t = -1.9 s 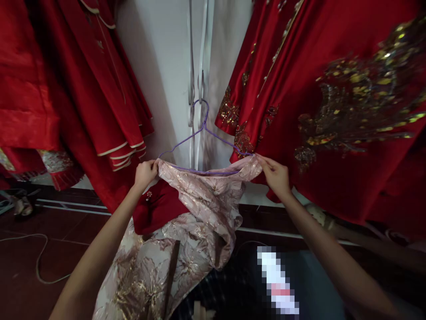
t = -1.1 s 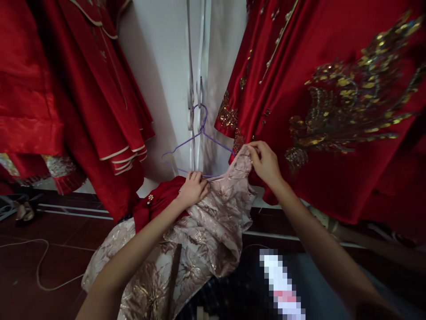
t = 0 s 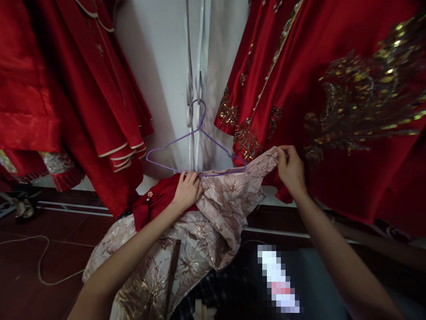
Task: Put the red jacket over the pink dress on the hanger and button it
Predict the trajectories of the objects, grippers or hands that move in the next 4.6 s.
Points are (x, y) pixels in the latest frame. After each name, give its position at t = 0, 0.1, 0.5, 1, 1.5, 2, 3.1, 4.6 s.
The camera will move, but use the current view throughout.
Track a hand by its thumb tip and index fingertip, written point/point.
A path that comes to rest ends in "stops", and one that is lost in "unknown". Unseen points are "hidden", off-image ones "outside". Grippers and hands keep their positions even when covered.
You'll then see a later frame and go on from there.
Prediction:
pink brocade dress: (193, 231) (194, 231) (203, 234) (200, 227) (200, 226) (201, 227) (197, 228) (201, 229)
short red jacket: (156, 202) (156, 202) (156, 202) (156, 202) (156, 202) (156, 202) (163, 210) hidden
purple wire hanger: (199, 146) (200, 146) (213, 144) (211, 143) (211, 142) (209, 142) (209, 142) hidden
left hand: (202, 185)/(202, 183) (204, 186)/(203, 184) (226, 183)/(229, 186) (157, 170)/(158, 172) (157, 169)/(158, 168) (165, 159)/(166, 158) (160, 200)/(163, 185) unknown
right hand: (280, 151)/(275, 149) (277, 148)/(271, 147) (248, 139)/(246, 139) (245, 138)/(245, 140) (246, 138)/(246, 139) (244, 139)/(245, 141) (242, 140)/(243, 142) (209, 162)/(210, 163)

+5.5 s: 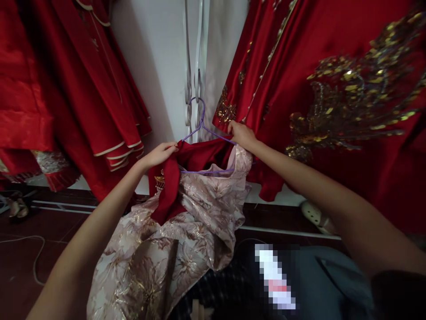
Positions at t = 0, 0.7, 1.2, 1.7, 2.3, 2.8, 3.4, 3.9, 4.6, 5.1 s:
short red jacket: (175, 175) (198, 160) (199, 164) (200, 160) (200, 169) (201, 171) (200, 170) (201, 169) (202, 174) (198, 175)
purple wire hanger: (202, 141) (200, 140) (202, 143) (201, 128) stops
left hand: (177, 147)/(175, 154) (177, 149)/(175, 154) (180, 149)/(178, 154) (184, 169)/(182, 166) (196, 179)/(190, 173) (195, 181)/(196, 176) (197, 182)/(198, 179) (198, 183)/(200, 180) (183, 184)/(185, 178) (185, 209)/(191, 201)
right hand: (231, 139)/(230, 133) (253, 147)/(253, 146) (210, 155)/(212, 160) (217, 163)/(218, 159) (202, 177)/(204, 171) (203, 178)/(202, 172) (202, 179)/(199, 171) (202, 179)/(199, 169) (204, 211)/(204, 186) (217, 188)/(213, 179)

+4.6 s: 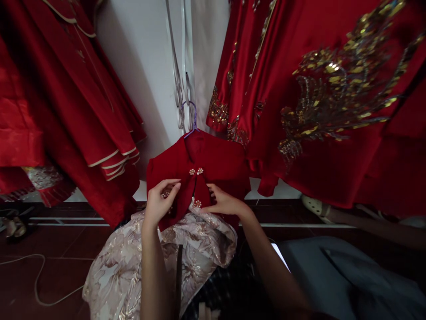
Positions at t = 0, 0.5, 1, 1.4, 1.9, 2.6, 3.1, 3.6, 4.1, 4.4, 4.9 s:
left hand: (180, 188)/(182, 181) (184, 212)/(190, 204) (200, 213)/(204, 198) (170, 194)/(171, 188) (175, 194)/(174, 189) (173, 191)/(173, 188) (171, 220)/(178, 208) (176, 213)/(176, 210) (172, 207)/(171, 205) (174, 208)/(174, 205) (173, 208)/(175, 207)
right hand: (203, 212)/(202, 187) (214, 189)/(210, 180) (217, 192)/(209, 180) (192, 198)/(190, 187) (181, 194)/(182, 182) (177, 187)/(176, 178) (203, 194)/(201, 193) (204, 208)/(206, 203) (183, 200)/(189, 197) (175, 203)/(176, 200) (178, 204)/(177, 201)

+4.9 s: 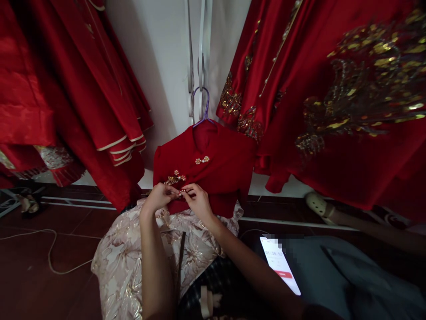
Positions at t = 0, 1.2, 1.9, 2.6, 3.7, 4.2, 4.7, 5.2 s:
short red jacket: (203, 168) (202, 169) (203, 168) (202, 168) (203, 169) (211, 168) (217, 167) (216, 146)
left hand: (179, 197)/(181, 196) (183, 198)/(181, 195) (184, 195)/(182, 194) (180, 179)/(181, 175) (182, 177)/(181, 176) (205, 162)/(205, 159) (210, 157)/(209, 158) (166, 145)/(162, 131)
right hand: (184, 193)/(183, 190) (190, 197)/(187, 191) (191, 197)/(188, 192) (200, 194)/(201, 189) (198, 195)/(200, 189) (212, 215)/(212, 205) (213, 207)/(210, 196) (206, 135)/(225, 133)

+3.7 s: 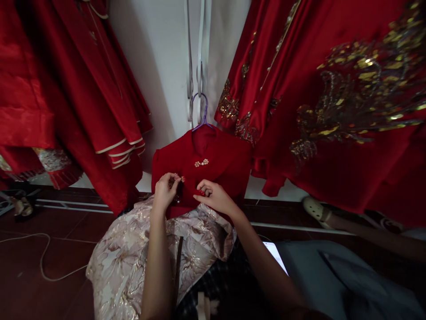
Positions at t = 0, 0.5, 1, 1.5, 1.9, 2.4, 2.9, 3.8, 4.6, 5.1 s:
pink brocade dress: (176, 239) (176, 239) (176, 239) (176, 239) (176, 239) (196, 220) (199, 221) (195, 229) (196, 226) (198, 226)
short red jacket: (200, 172) (209, 171) (213, 171) (213, 151) (198, 160) (171, 194) stops
purple wire hanger: (204, 124) (204, 124) (204, 124) (204, 124) (204, 124) (204, 124) (204, 124) (211, 138) stops
left hand: (180, 180)/(179, 179) (203, 166)/(203, 163) (208, 161)/(207, 162) (165, 148)/(161, 134) (157, 157)/(157, 160) (176, 150)/(175, 152) (170, 154)/(171, 154) (210, 181)/(207, 181) (204, 182)/(201, 181) (206, 184)/(203, 183)
right hand: (196, 198)/(198, 192) (210, 218)/(209, 208) (210, 211)/(207, 199) (204, 139)/(223, 137) (234, 135)/(236, 152) (246, 142)/(244, 147) (258, 143)/(258, 145) (253, 149)/(251, 148) (271, 145)/(269, 144) (279, 145)/(278, 144)

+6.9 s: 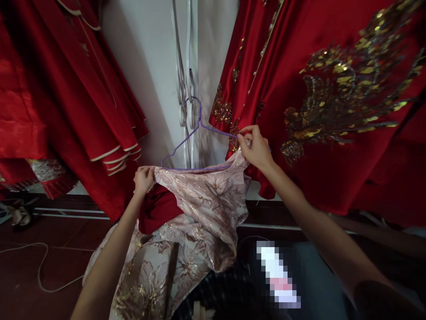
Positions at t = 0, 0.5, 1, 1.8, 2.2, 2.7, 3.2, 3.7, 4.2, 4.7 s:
pink brocade dress: (193, 228) (192, 228) (191, 229) (190, 230) (190, 229) (183, 231) stops
short red jacket: (158, 209) (158, 209) (160, 209) (165, 183) (163, 180) (155, 180) (161, 178) (170, 175) (170, 176) (187, 162)
left hand: (153, 169)/(154, 169) (166, 153)/(167, 152) (157, 195)/(158, 188) (179, 132)/(179, 137) (183, 140)/(179, 145) (173, 139)/(179, 143) (174, 141)/(176, 144) (176, 142)/(176, 148) stops
right hand: (240, 137)/(240, 131) (237, 140)/(238, 135) (237, 139)/(238, 135) (231, 147)/(232, 137) (219, 152)/(225, 154) (196, 163)/(190, 167) (202, 160)/(199, 156) (217, 137)/(215, 135) (209, 147)/(212, 135) (247, 139)/(244, 136)

